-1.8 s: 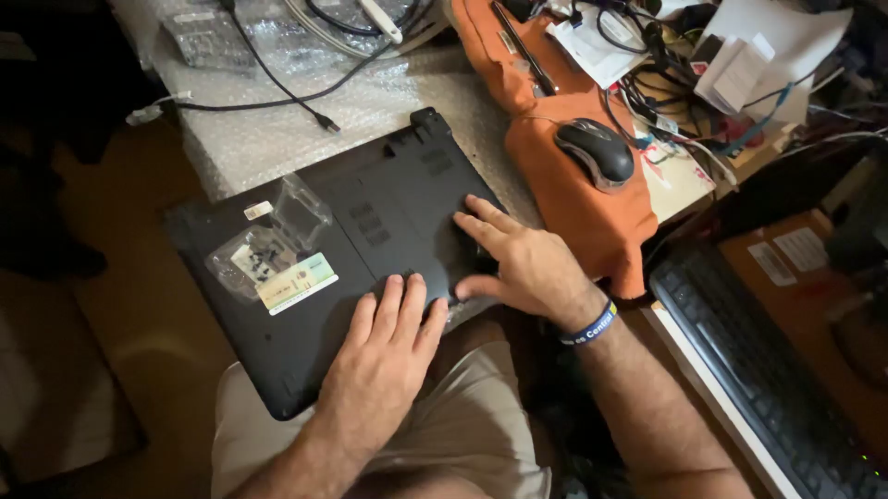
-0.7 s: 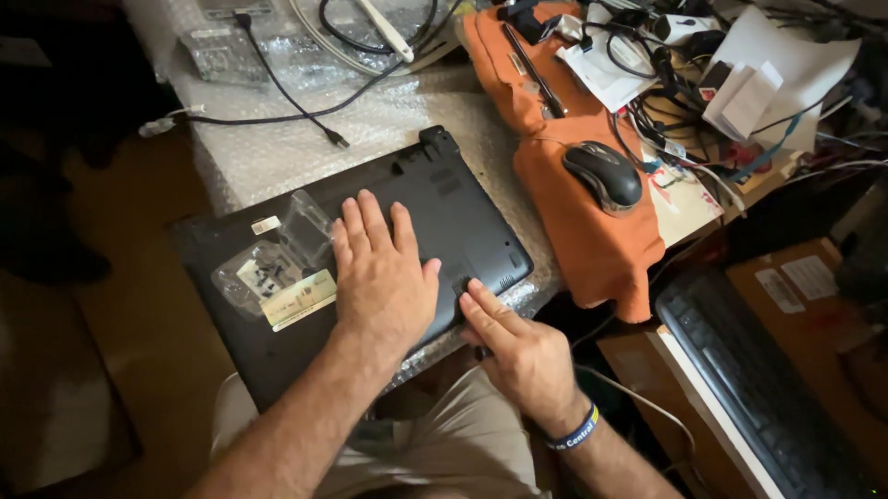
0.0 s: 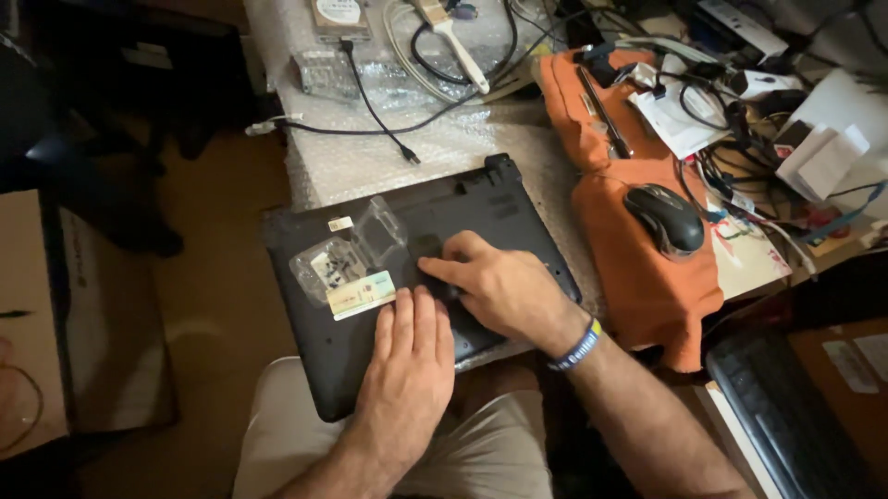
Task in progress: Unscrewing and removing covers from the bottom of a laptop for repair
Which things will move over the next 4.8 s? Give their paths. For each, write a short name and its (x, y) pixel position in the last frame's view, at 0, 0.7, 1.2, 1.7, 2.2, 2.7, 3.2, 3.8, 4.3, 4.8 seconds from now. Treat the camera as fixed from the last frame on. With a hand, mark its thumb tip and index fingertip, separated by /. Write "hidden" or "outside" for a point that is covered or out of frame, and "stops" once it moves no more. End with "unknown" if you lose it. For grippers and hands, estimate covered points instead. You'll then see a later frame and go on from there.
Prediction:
clear plastic screw case: (346, 256) (346, 256) (346, 256) (352, 251) (463, 251) (477, 243) stops
green and black screwdriver: (527, 327) (525, 259) (528, 254) (420, 230) (531, 241) (667, 255) (574, 280) (559, 284) (546, 290) (549, 286)
left hand: (437, 339)/(435, 301) (441, 347)/(438, 313) (441, 350)/(437, 312) (300, 311)/(279, 273) (281, 308)/(269, 272) (265, 343)/(258, 295) (261, 362)/(258, 305) (257, 364)/(258, 303) (248, 361)/(252, 307) (327, 319)/(328, 274)
right hand: (461, 289)/(422, 262) (426, 283)/(423, 264) (433, 291)/(417, 264) (384, 239)/(384, 202) (495, 217)/(490, 193) (636, 239)/(606, 221) (582, 282)/(583, 282) (568, 284)/(573, 288) (555, 291)/(560, 292) (558, 288)/(561, 290)

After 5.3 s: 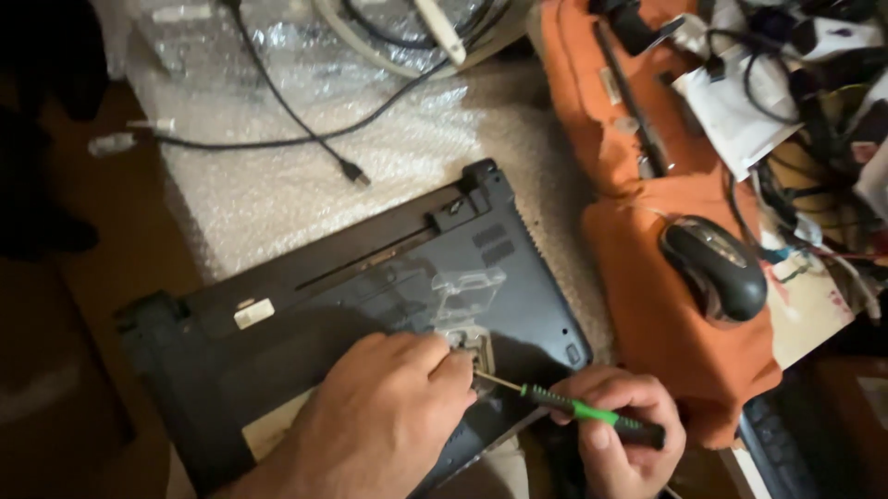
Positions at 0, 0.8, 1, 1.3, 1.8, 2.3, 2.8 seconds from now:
green and black screwdriver: (574, 408) (590, 415) (565, 429) (557, 439) (553, 457) (555, 481) outside
left hand: (470, 379)/(441, 408) (467, 397)/(450, 395) (465, 401)/(465, 410) (464, 409)/(467, 411) (451, 416)/(459, 413) (436, 422)/(446, 422) (434, 442)/(444, 440)
right hand: (595, 427)/(593, 407) (608, 433)/(609, 412) (643, 448)/(593, 430) (627, 466)/(589, 448) (624, 486)/(589, 462) outside/(584, 487) outside

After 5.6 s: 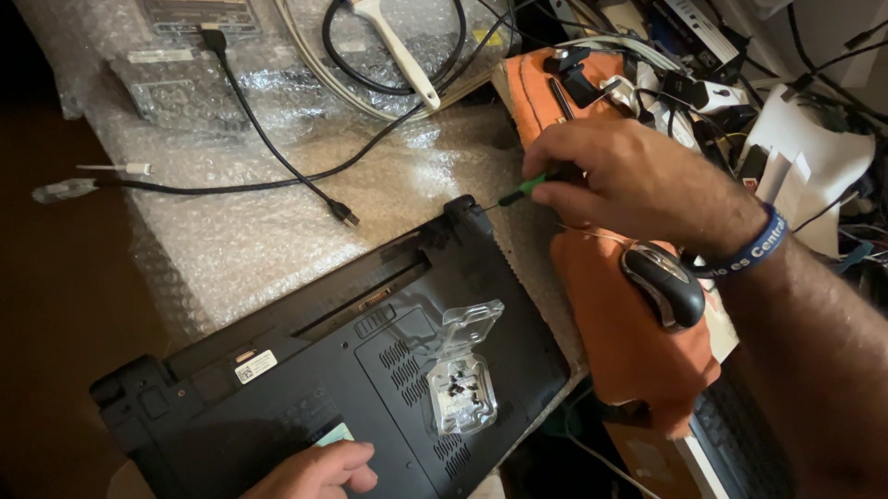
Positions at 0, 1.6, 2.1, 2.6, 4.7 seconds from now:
green and black screwdriver: (529, 186) (520, 177) (502, 195) (500, 189) (502, 197)
right hand: (534, 197)/(530, 176) (494, 185)/(525, 162) (498, 185)/(517, 165) (504, 189)/(516, 151) (487, 176)/(544, 172)

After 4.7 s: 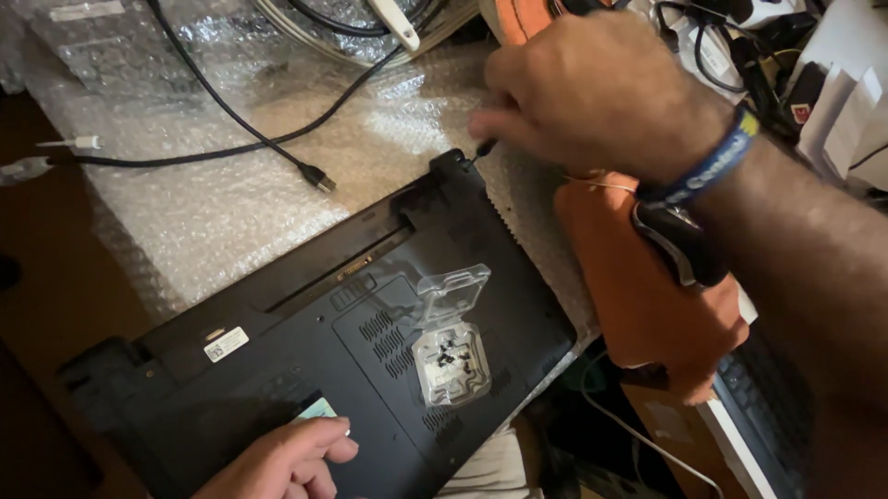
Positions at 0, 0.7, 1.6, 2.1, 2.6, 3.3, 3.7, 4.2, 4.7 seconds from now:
green and black screwdriver: (488, 144) (487, 145) (511, 130) (511, 125) (509, 129) (489, 148) (506, 127) (480, 153) (485, 156)
left hand: outside/(342, 424) outside/(343, 424) (338, 477)/(349, 421) (339, 464)/(355, 431) (338, 493)/(350, 420) (374, 223)/(433, 218) (430, 220)/(454, 219) (405, 208)/(468, 201) (410, 208)/(468, 199)
right hand: (470, 121)/(536, 111) (477, 136)/(523, 111) (479, 129)/(539, 105) (498, 136)/(504, 116) (498, 137)/(504, 115) (483, 137)/(527, 112) (502, 133)/(513, 105) (471, 138)/(510, 115) (486, 137)/(530, 116)

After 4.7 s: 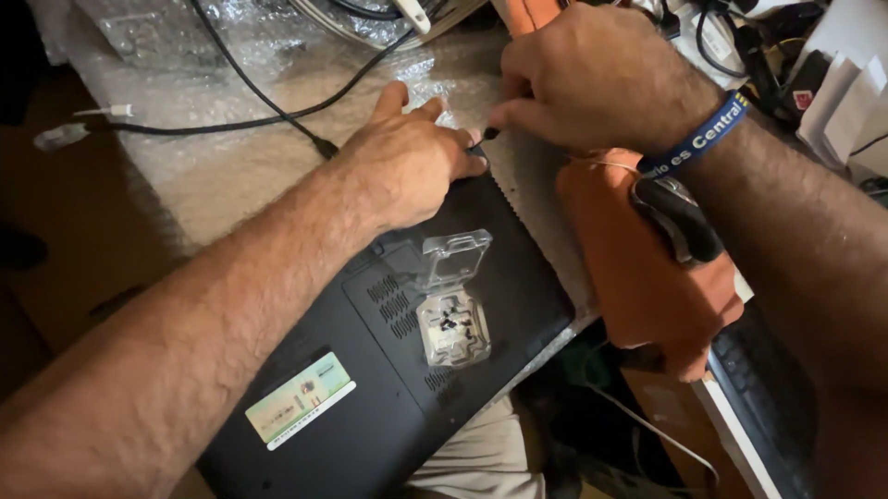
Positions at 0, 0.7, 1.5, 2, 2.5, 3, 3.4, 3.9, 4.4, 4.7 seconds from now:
green and black screwdriver: (493, 132) (573, 343) (557, 321) (574, 345) (594, 318) (608, 312) (599, 329) (601, 325) (591, 330) (597, 340)
left hand: (420, 182)/(476, 176) (355, 247)/(411, 174) (395, 362)/(377, 362) (468, 346)/(448, 345) (461, 329)/(459, 344) (477, 329)/(462, 347) (462, 327)/(469, 345) (465, 323)/(478, 332) (462, 329)/(471, 337) (449, 348)/(451, 366)
right hand: (494, 112)/(537, 93) (575, 363)/(576, 333) (565, 344)/(564, 313) (585, 363)/(580, 334) (600, 329)/(597, 315) (606, 332)/(621, 348) (607, 336)/(615, 310) (608, 331)/(620, 314) (599, 338)/(612, 321) (611, 352)/(620, 334)

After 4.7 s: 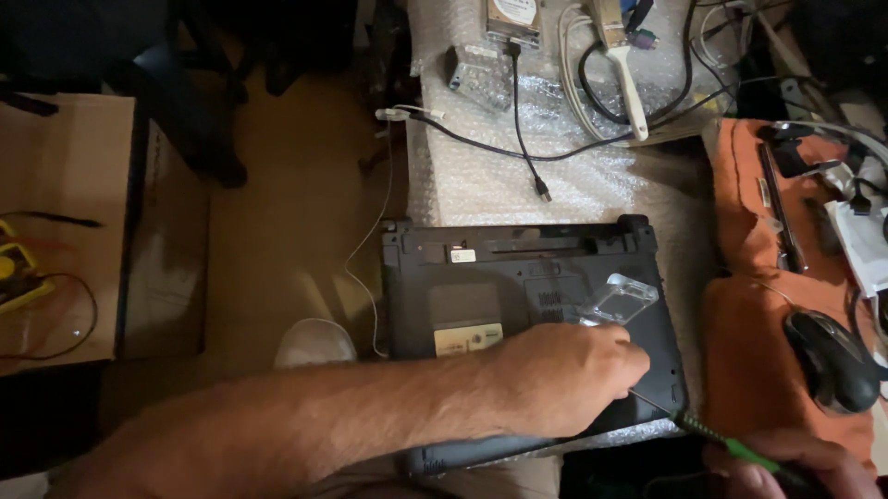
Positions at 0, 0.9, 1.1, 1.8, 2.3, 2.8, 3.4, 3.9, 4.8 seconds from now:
green and black screwdriver: (724, 441) (476, 227) (457, 220) (432, 222) (407, 212) (409, 215) (411, 219) hidden hidden
left hand: (599, 377)/(600, 390) (374, 242)/(384, 264) (383, 244)/(393, 266) stops
right hand: (738, 457)/(750, 445) (489, 245)/(502, 212) (461, 239)/(472, 207) (437, 234)/(449, 213) (385, 222)/(417, 197) (374, 218)/(426, 200) (383, 232)/(424, 205) (380, 224)/(439, 196) (383, 230)/(443, 201)

